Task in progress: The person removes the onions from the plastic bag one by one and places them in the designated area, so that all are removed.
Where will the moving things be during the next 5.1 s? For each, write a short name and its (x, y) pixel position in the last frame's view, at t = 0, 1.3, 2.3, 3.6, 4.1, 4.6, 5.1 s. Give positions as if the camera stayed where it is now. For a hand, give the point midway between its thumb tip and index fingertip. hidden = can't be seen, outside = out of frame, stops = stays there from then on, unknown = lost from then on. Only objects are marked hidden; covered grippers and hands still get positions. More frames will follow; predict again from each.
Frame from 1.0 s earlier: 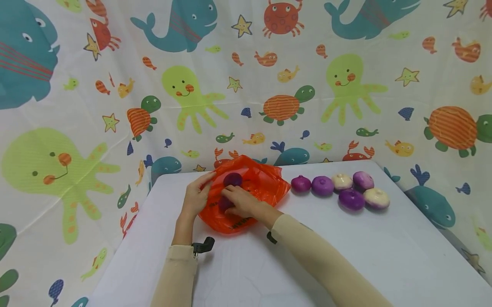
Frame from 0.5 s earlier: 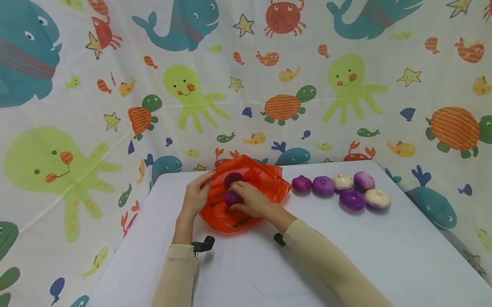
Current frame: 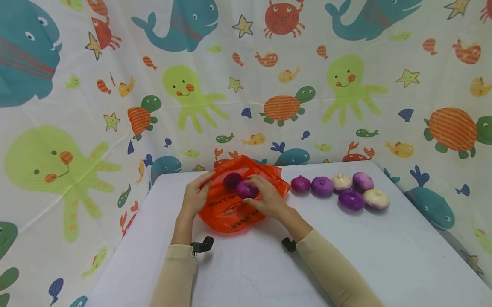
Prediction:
purple onion: (247, 189) (287, 182) (314, 183) (324, 198) stops
right hand: (239, 193) (279, 185) (306, 186) (316, 200) stops

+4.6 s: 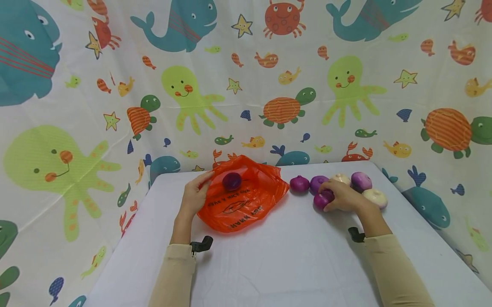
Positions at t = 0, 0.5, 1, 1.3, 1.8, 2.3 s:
right hand: (318, 202) (319, 201) (319, 202) (318, 202) (318, 201) (307, 184)

